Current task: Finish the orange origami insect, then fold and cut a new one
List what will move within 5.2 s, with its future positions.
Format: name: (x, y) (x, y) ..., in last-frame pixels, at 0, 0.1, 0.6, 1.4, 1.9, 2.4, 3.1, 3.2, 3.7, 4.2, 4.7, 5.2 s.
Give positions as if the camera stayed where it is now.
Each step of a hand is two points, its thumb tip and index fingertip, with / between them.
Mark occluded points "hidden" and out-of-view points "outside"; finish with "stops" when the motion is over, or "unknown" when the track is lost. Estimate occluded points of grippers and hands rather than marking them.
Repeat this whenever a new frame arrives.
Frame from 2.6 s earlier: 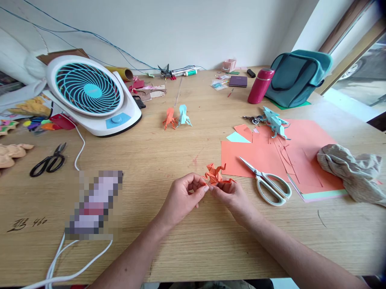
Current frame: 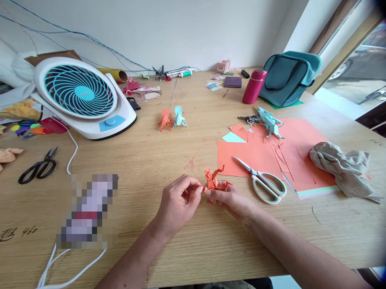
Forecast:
small orange origami insect: (213, 181) (213, 180) (213, 180) (210, 186) (211, 187) (208, 182) (204, 178) (207, 179) (207, 181) (204, 179) (207, 177) (208, 179)
left hand: (199, 187)/(201, 193) (199, 188)/(201, 194) (198, 187)/(202, 188) (204, 194)/(210, 197) (206, 200)/(208, 199) (204, 195)/(204, 198) (206, 187)/(205, 189) (207, 188)/(206, 184) (202, 191)/(205, 193) (201, 192)/(206, 196) (202, 188)/(203, 189) (201, 189)/(202, 191)
right hand: (203, 195)/(208, 196) (204, 196)/(209, 195) (204, 193)/(211, 196) (209, 201)/(208, 203) (207, 204)/(210, 202) (205, 196)/(210, 202) (211, 191)/(205, 190) (214, 189)/(208, 190) (217, 187)/(211, 189) (217, 188)/(211, 190) (216, 188)/(211, 189) (212, 189)/(207, 188)

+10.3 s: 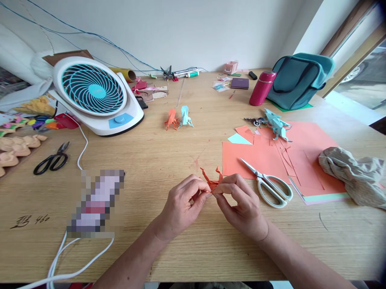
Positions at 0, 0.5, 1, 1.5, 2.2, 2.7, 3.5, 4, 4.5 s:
small orange origami insect: (212, 182) (213, 182) (213, 180) (209, 175) (206, 182) (211, 181) (200, 169) (193, 139) (195, 138)
left hand: (207, 191)/(208, 197) (208, 190)/(207, 196) (202, 195)/(205, 190) (209, 184)/(208, 176) (210, 185)/(206, 186) (211, 184)/(206, 189) (200, 168)/(198, 175) (192, 137)/(188, 138) (192, 146)/(188, 143)
right hand: (218, 193)/(214, 195) (218, 192)/(214, 196) (222, 192)/(215, 193) (222, 188)/(220, 191) (215, 180)/(213, 188) (212, 184)/(217, 192) (219, 168)/(217, 177) (212, 179)/(212, 187) (210, 183)/(209, 190)

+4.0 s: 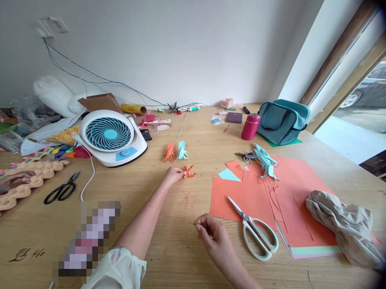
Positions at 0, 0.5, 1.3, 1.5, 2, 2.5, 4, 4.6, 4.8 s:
white-handled scissors: (252, 228) (252, 228) (252, 228) (251, 225) (278, 231) (290, 216) (285, 210) stops
orange paper sheet: (238, 197) (238, 197) (238, 197) (238, 197) (240, 201) (243, 202) (212, 223) (199, 218) (197, 226)
left hand: (187, 171)/(184, 170) (186, 180)/(183, 176) (184, 185)/(185, 179) (205, 199)/(208, 195) (235, 200)/(228, 185) (237, 207)/(229, 188) (201, 209)/(204, 207) (174, 220)/(181, 208) (177, 230)/(187, 216)
right hand: (195, 224)/(196, 231) (193, 227)/(193, 235) (230, 218)/(225, 212) (254, 234)/(256, 224) (280, 243)/(285, 239) (291, 221)/(299, 224) (235, 235)/(220, 225) (227, 243)/(212, 235) (223, 243)/(215, 240)

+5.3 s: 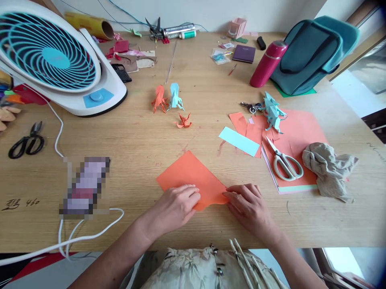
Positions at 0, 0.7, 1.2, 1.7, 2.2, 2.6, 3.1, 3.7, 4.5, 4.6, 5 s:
orange paper sheet: (193, 179) (202, 182) (202, 182) (201, 180) (200, 179) (201, 180) (201, 181) (200, 181) (187, 172) (185, 172) (205, 181)
left hand: (192, 205)/(198, 205) (202, 187)/(192, 191) (191, 181)/(190, 186) (191, 178)/(190, 184) (192, 177)/(190, 181) (192, 177)/(189, 181) (192, 176)/(190, 180) (190, 175)/(189, 180) (218, 191)/(217, 185) (217, 194)/(214, 190) (215, 182)/(210, 184)
right hand: (232, 199)/(223, 195) (229, 197)/(229, 202) (225, 188)/(231, 198) (227, 189)/(230, 193) (227, 189)/(228, 191) (226, 193)/(229, 193) (232, 197)/(235, 200) (230, 188)/(230, 195) (223, 193)/(224, 195) (224, 197)/(222, 197) (228, 178)/(225, 167)

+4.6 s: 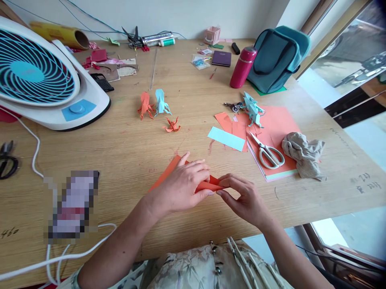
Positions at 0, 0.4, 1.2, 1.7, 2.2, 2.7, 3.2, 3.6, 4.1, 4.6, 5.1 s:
orange paper sheet: (179, 173) (197, 179) (213, 170) (215, 171) (216, 171) (216, 171) (216, 173) (215, 175) (207, 175) (202, 172) (202, 172)
left hand: (212, 190)/(209, 186) (208, 179)/(204, 182) (209, 176)/(209, 180) (213, 174)/(210, 182) (216, 173)/(211, 182) (217, 173)/(212, 183) (215, 174)/(210, 183) (215, 174)/(210, 183) (200, 165)/(198, 172) (191, 159)/(194, 165) (192, 159)/(191, 165)
right hand: (219, 191)/(217, 192) (219, 173)/(216, 164) (220, 165)/(215, 166) (223, 163)/(218, 163) (223, 163)/(217, 164) (223, 163)/(216, 164) (225, 162)/(218, 163) (226, 161)/(219, 164) (230, 154)/(224, 157) (233, 154)/(227, 155) (234, 154)/(229, 155)

